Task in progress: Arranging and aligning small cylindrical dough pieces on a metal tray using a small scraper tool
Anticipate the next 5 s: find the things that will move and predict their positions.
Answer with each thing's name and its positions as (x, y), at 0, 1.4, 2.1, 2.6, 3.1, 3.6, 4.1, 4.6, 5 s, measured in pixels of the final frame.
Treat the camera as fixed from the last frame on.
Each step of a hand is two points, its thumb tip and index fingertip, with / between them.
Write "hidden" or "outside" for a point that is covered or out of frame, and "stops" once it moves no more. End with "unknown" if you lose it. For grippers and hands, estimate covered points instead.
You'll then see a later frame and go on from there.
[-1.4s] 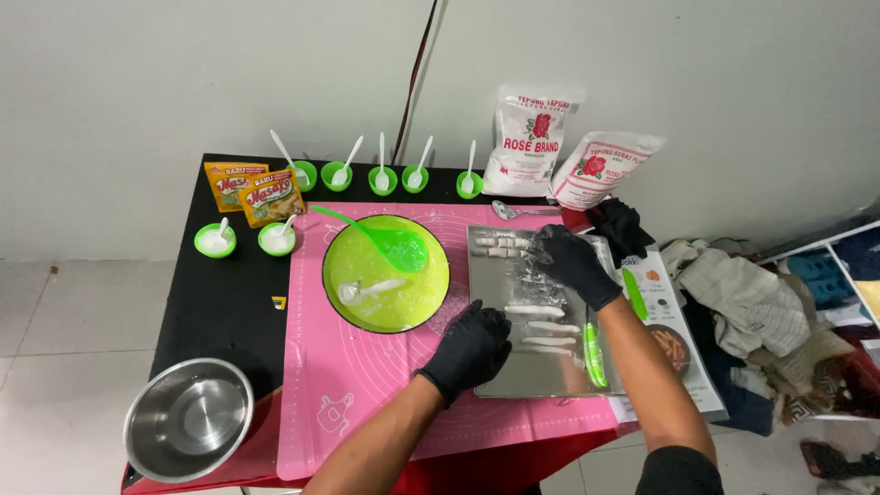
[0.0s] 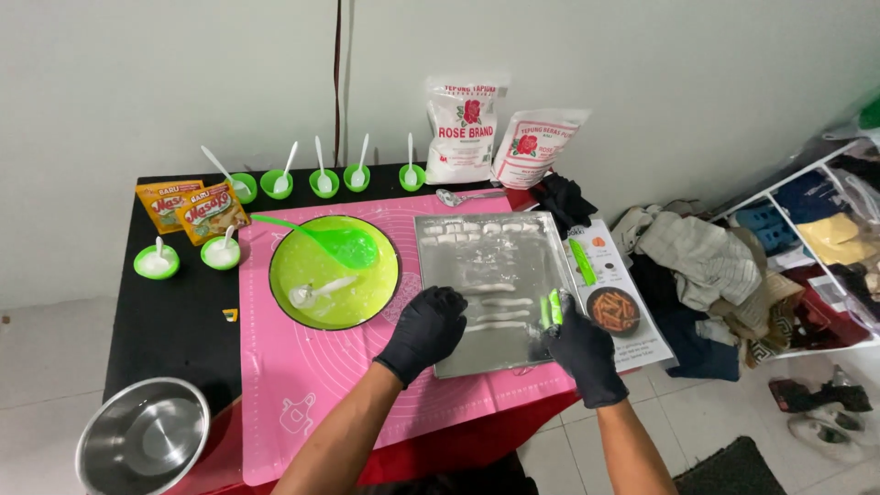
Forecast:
green-handled knife: (554, 297) (552, 272) (546, 275) (541, 274) (537, 275) (533, 273) (542, 287) (539, 293) (537, 299)
right hand: (548, 323)/(566, 286) (567, 292)/(574, 270) (561, 294)/(559, 272) (558, 292)/(554, 270) (557, 298)/(556, 271) (558, 304)/(555, 278) (559, 312)/(560, 291) (495, 285)/(494, 268) (474, 277)/(474, 267)

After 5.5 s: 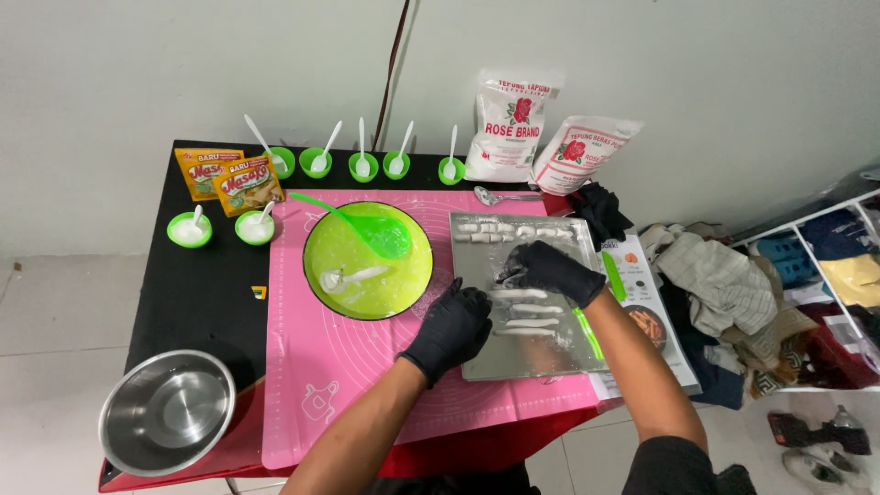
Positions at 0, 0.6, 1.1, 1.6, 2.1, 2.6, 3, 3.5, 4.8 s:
green-handled knife: (579, 316) (579, 316) (579, 316) (579, 316) (579, 316) (587, 311) (585, 314) (595, 295) (576, 314)
right hand: (506, 281)/(507, 272) (522, 259)/(527, 237) (518, 272)/(523, 249) (515, 264)/(520, 248) (566, 301)/(570, 277) (595, 347)/(607, 320) (582, 336)/(601, 316) (592, 313)/(608, 300) (573, 338)/(576, 328)

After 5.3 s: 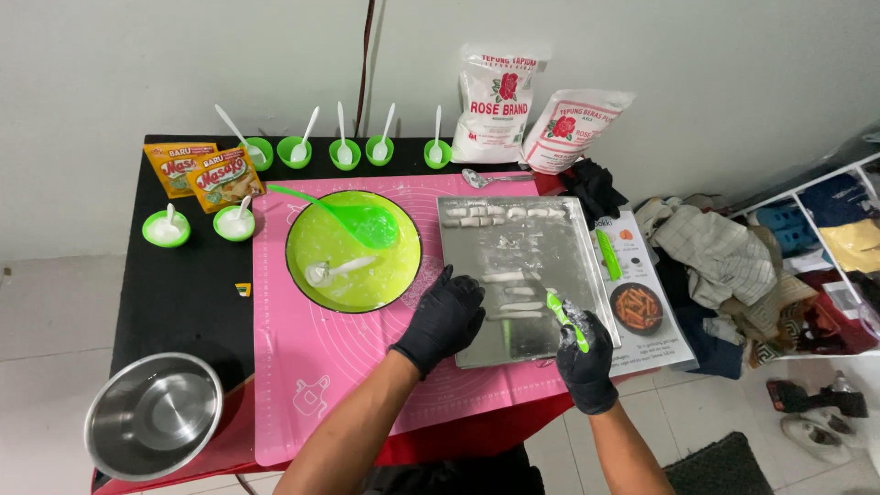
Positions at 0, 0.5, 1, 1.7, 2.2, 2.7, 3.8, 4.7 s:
green-handled knife: (553, 298) (552, 299) (554, 302) (555, 303) (554, 302) (558, 301) (536, 297) (531, 301)
right hand: (568, 324)/(564, 310) (563, 321)/(563, 310) (565, 322)/(566, 311) (567, 324)/(575, 315) (573, 324)/(577, 320) (577, 314)/(578, 309) (546, 314)/(554, 307) (540, 323)/(553, 308)

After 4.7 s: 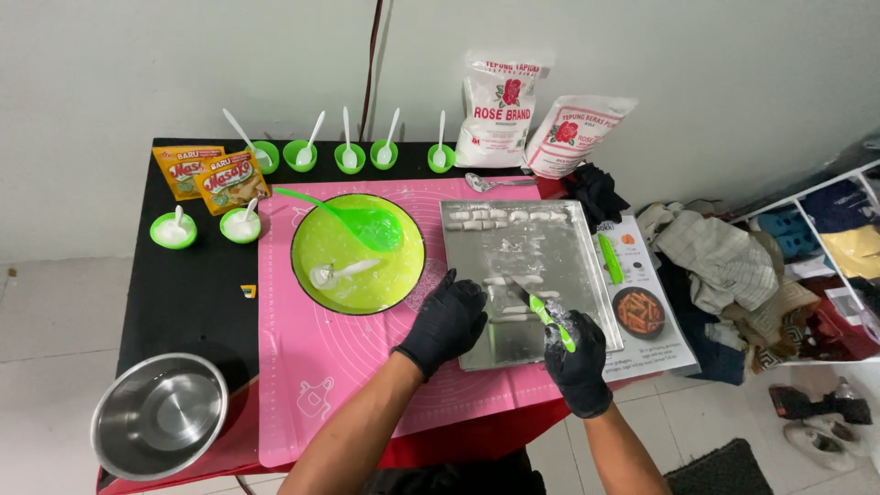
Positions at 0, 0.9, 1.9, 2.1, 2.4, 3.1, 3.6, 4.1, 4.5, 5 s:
green-handled knife: (535, 302) (535, 307) (532, 314) (531, 313) (528, 314) (588, 290) (570, 295) stops
right hand: (543, 325)/(556, 310) (546, 332)/(557, 316) (547, 338)/(559, 325) (547, 340)/(560, 324) (546, 338)/(555, 326) (611, 313)/(625, 308) (579, 341)/(578, 321) (538, 311)/(544, 284) (493, 304)/(492, 278) (494, 301)/(498, 278)

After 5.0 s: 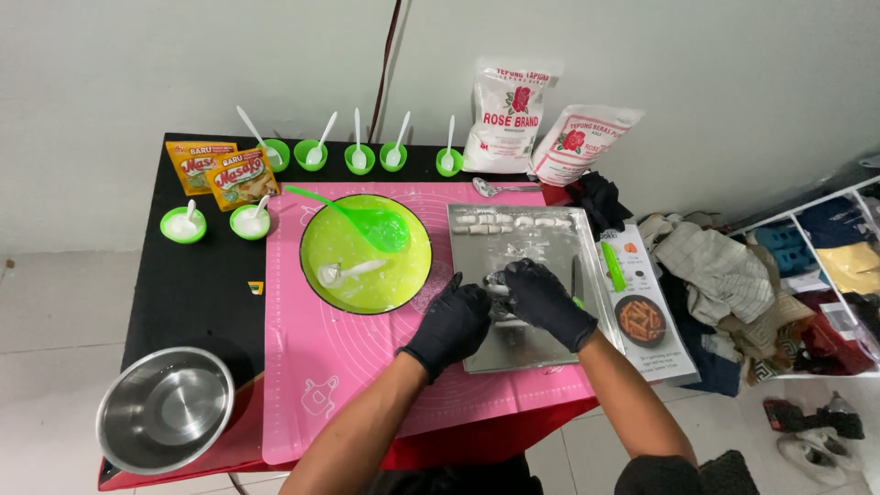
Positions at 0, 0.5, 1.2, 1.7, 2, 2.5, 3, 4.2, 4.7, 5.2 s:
small white dough piece: (495, 286) (495, 285) (498, 284) (530, 233) stops
right hand: (497, 306)/(502, 283) (497, 302)/(501, 283) (497, 298)/(501, 276) (532, 242)/(533, 220) (525, 239)/(526, 219) (537, 223)/(540, 204) (537, 238)/(539, 224) (511, 289)/(513, 272) (520, 288)/(520, 266) (520, 292)/(517, 271)

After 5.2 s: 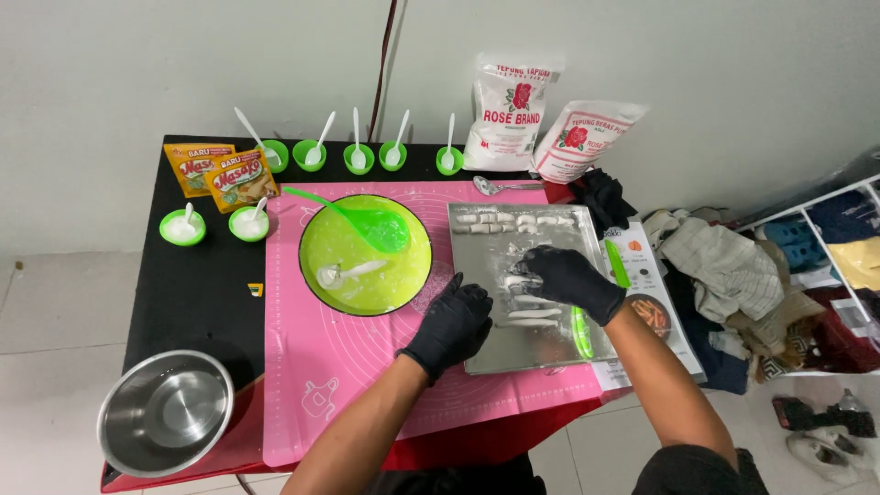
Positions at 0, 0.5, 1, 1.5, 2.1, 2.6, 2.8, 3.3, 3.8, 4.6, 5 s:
small white dough piece: (516, 281) (516, 279) (524, 258) (551, 232) stops
small white dough piece: (538, 285) (538, 285) (538, 285) (538, 285) (538, 285) (538, 285) (538, 285) (535, 283) (535, 280) (537, 274) (543, 264)
right hand: (521, 292)/(518, 271) (521, 292)/(520, 270) (524, 276)/(524, 254) (556, 240)/(559, 221) (559, 236)/(555, 221) (566, 226)/(573, 213) (563, 235)/(565, 219) (539, 291)/(541, 270) (531, 288)/(534, 269) (537, 285)/(538, 264) (543, 274)/(543, 251)

